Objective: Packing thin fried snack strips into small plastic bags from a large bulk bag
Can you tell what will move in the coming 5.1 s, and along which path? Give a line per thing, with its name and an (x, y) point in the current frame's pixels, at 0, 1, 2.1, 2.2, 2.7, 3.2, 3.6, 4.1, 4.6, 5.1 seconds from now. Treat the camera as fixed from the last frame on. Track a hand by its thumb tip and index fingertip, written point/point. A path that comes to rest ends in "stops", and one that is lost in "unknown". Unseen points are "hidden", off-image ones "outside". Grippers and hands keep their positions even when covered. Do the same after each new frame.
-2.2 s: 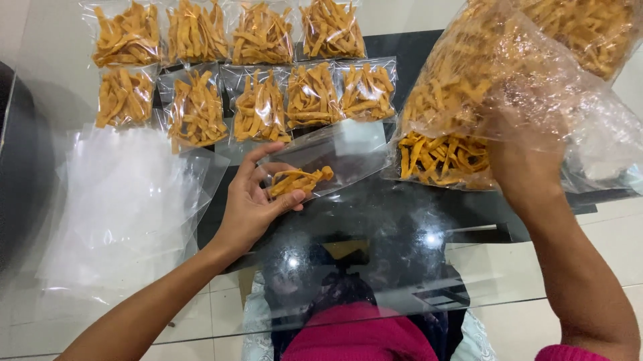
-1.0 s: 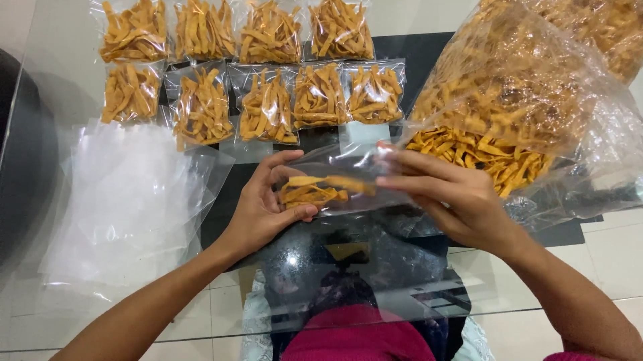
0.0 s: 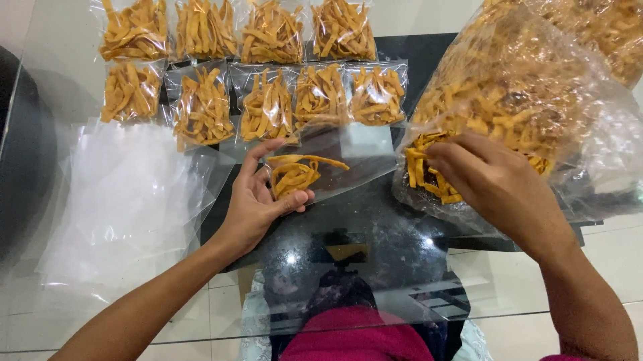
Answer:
small clear plastic bag: (321, 163) (342, 194) (321, 164) (324, 165) (334, 171) (335, 183) (295, 143) (331, 172) (338, 187) (292, 128)
fried snack strip: (313, 159) (324, 187) hidden hidden hidden hidden hidden hidden hidden hidden
fried snack strip: hidden hidden hidden hidden (487, 172) (337, 196) hidden hidden hidden hidden
left hand: (304, 196)/(284, 143) (318, 218)/(308, 163) (303, 200)/(278, 140) (305, 201)/(282, 141) (309, 204)/(289, 146) (312, 208)/(294, 150) (292, 187)/(257, 131) (307, 206)/(284, 147) (314, 212)/(296, 155) (287, 184)/(258, 136)
right hand: (434, 171)/(432, 156) (397, 195)/(408, 191) (436, 172)/(442, 171) (435, 173)/(437, 162) (453, 169)/(455, 169) (405, 198)/(404, 189) (436, 162)/(439, 154) (433, 166)/(442, 156) (406, 195)/(405, 184) (471, 168)/(452, 144)

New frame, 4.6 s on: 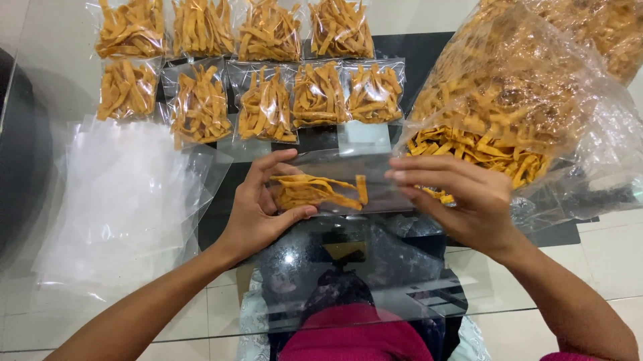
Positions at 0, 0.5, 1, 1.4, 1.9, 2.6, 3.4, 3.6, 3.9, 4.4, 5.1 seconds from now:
small clear plastic bag: (337, 185) (290, 126) (313, 161) (319, 164) (323, 165) (346, 194) (343, 196) (346, 204) (316, 155) (326, 164) (340, 188)
fried snack strip: hidden hidden hidden hidden hidden (368, 180) (351, 191) (330, 202) (277, 149) (289, 159) (311, 180)
left hand: (313, 210)/(294, 153) (285, 182)/(255, 134) (298, 195)/(263, 139) (301, 195)/(270, 140) (302, 197)/(273, 142) (320, 221)/(305, 166) (324, 230)/(321, 177) (324, 231)/(325, 181) (301, 196)/(279, 142) (303, 198)/(280, 136) (317, 221)/(301, 151)
right hand: (404, 192)/(403, 182) (468, 166)/(449, 142) (456, 149)/(461, 138) (426, 173)/(436, 154) (459, 151)/(456, 147) (402, 185)/(410, 179) (384, 201)/(379, 195) (378, 209)/(369, 210) (469, 144)/(463, 151) (456, 149)/(459, 138) (399, 186)/(396, 176)

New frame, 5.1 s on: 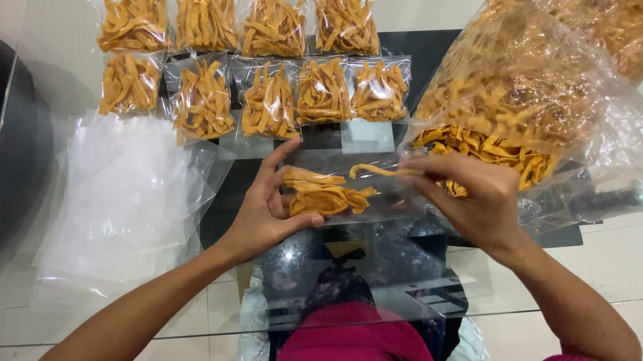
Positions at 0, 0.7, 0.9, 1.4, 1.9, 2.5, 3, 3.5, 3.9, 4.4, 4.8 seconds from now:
small clear plastic bag: (344, 187) (350, 199) (341, 181) (350, 191) (347, 184) (348, 189) (350, 193) (336, 163) (327, 150) (321, 164) (300, 143)
hooked fried snack strip: (378, 170) (348, 183) (339, 164) (348, 182) (342, 173) hidden hidden hidden hidden hidden hidden
fried snack strip: hidden hidden hidden hidden (521, 169) (390, 181) (358, 179) (336, 147) hidden hidden hidden
left hand: (320, 219)/(305, 148) (326, 234)/(320, 159) (317, 221)/(309, 149) (314, 221)/(299, 142) (313, 208)/(294, 145) (318, 218)/(302, 153) (325, 231)/(313, 170) (312, 205)/(295, 145) (301, 203)/(274, 134) (291, 186)/(295, 162) (267, 165)/(275, 146)
right hand: (404, 185)/(402, 175) (389, 195)/(381, 194) (416, 183)/(413, 180) (432, 177)/(445, 149) (495, 167)/(495, 157) (407, 189)/(410, 181) (397, 186)/(390, 182) (434, 170)/(403, 152) (356, 150)/(355, 143) (387, 188)/(376, 177) (457, 210)/(453, 196)

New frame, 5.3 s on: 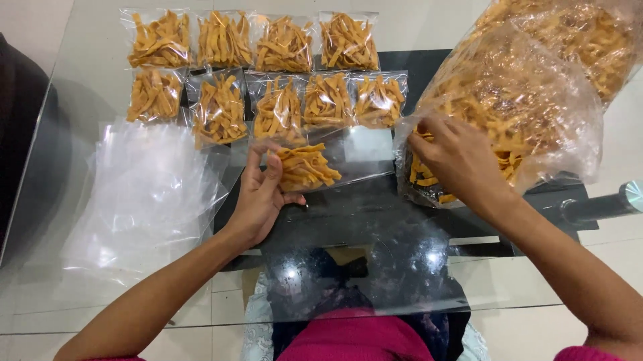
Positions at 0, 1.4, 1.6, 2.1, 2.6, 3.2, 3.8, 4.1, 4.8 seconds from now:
small clear plastic bag: (327, 160) (304, 149) (308, 152) (320, 160) (331, 166) (339, 169) (308, 140) (316, 148) (332, 164)
fried snack strip: hidden hidden hidden hidden hidden (375, 148) (316, 134) (331, 140) (340, 174)
fried snack strip: hidden hidden hidden hidden hidden (385, 138) (376, 105) (373, 128) (363, 161)
left hand: (273, 155)/(279, 145) (262, 153)/(268, 150) (264, 154)/(270, 152) (268, 156)/(275, 154) (279, 163)/(286, 160) (288, 169)/(294, 164) (268, 151)/(279, 153) (275, 162)/(285, 143) (287, 171)/(288, 161)
right hand: (420, 147)/(414, 142) (489, 178)/(495, 171) (481, 167)/(458, 146) (455, 177)/(434, 171) (459, 145)/(467, 135) (396, 149)/(402, 132) (393, 106)/(390, 92) (388, 123)/(393, 111) (386, 145)/(384, 130)

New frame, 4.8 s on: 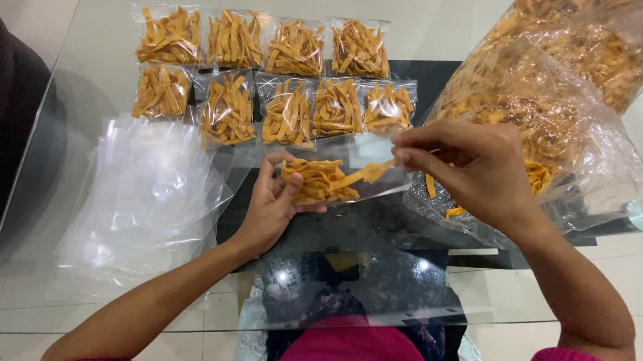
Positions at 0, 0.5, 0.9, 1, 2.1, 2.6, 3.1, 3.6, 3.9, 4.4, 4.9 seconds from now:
small clear plastic bag: (342, 170) (348, 178) (353, 183) (353, 181) (351, 182) (313, 140) (337, 165) (348, 183) (352, 188) (356, 197) (323, 158)
fried snack strip: (349, 180) (358, 180) (362, 185) (360, 184) hidden hidden hidden hidden hidden hidden hidden
fried snack strip: hidden (378, 150) (355, 163) hidden hidden hidden hidden hidden hidden hidden hidden
fried snack strip: hidden hidden hidden hidden hidden hidden hidden (474, 169) (402, 195) (359, 212) hidden
left hand: (296, 176)/(296, 165) (305, 182)/(304, 172) (317, 192)/(311, 176) (316, 191)/(309, 174) (315, 192)/(312, 175) (295, 175)/(298, 157) (303, 179)/(304, 157) (313, 189)/(308, 169) (318, 194)/(313, 174) (322, 199)/(316, 177) (298, 179)/(300, 158)
right hand: (402, 154)/(400, 139) (396, 152)/(400, 144) (391, 176)/(380, 157) (394, 190)/(380, 166) (399, 156)/(402, 152) (435, 139)/(440, 131) (444, 189)/(442, 185) (470, 174)/(468, 176) (422, 198)/(420, 183) (394, 221)/(368, 219) (429, 194)/(430, 185)

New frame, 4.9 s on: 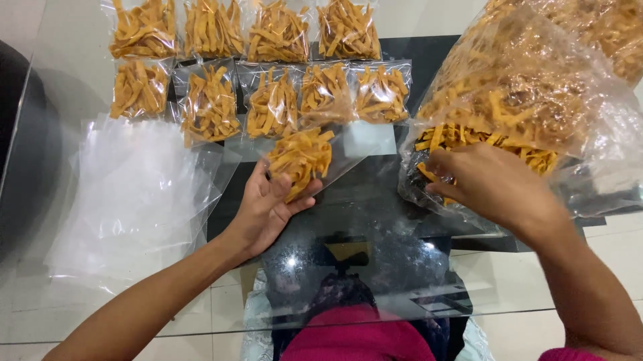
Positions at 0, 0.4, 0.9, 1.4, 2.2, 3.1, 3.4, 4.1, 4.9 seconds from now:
small clear plastic bag: (311, 152) (329, 170) (340, 186) (320, 156) (332, 162) (337, 181) (344, 191) (331, 173) (334, 182)
fried snack strip: hidden (434, 156) (380, 174) hidden hidden hidden hidden hidden hidden
fried snack strip: hidden hidden hidden hidden (467, 156) (349, 196) (343, 212) hidden hidden
left hand: (284, 177)/(289, 152) (305, 197)/(296, 160) (315, 209)/(302, 169) (305, 194)/(297, 158) (301, 189)/(293, 158) (312, 203)/(301, 164) (317, 213)/(303, 167) (314, 206)/(286, 160) (317, 215)/(295, 166)
right hand: (426, 185)/(428, 174) (435, 170)/(427, 162) (395, 191)/(398, 178) (423, 173)/(412, 154) (452, 170)/(468, 158) (375, 197)/(372, 191) (381, 215)/(356, 210) (372, 212)/(352, 195) (377, 212)/(356, 197)

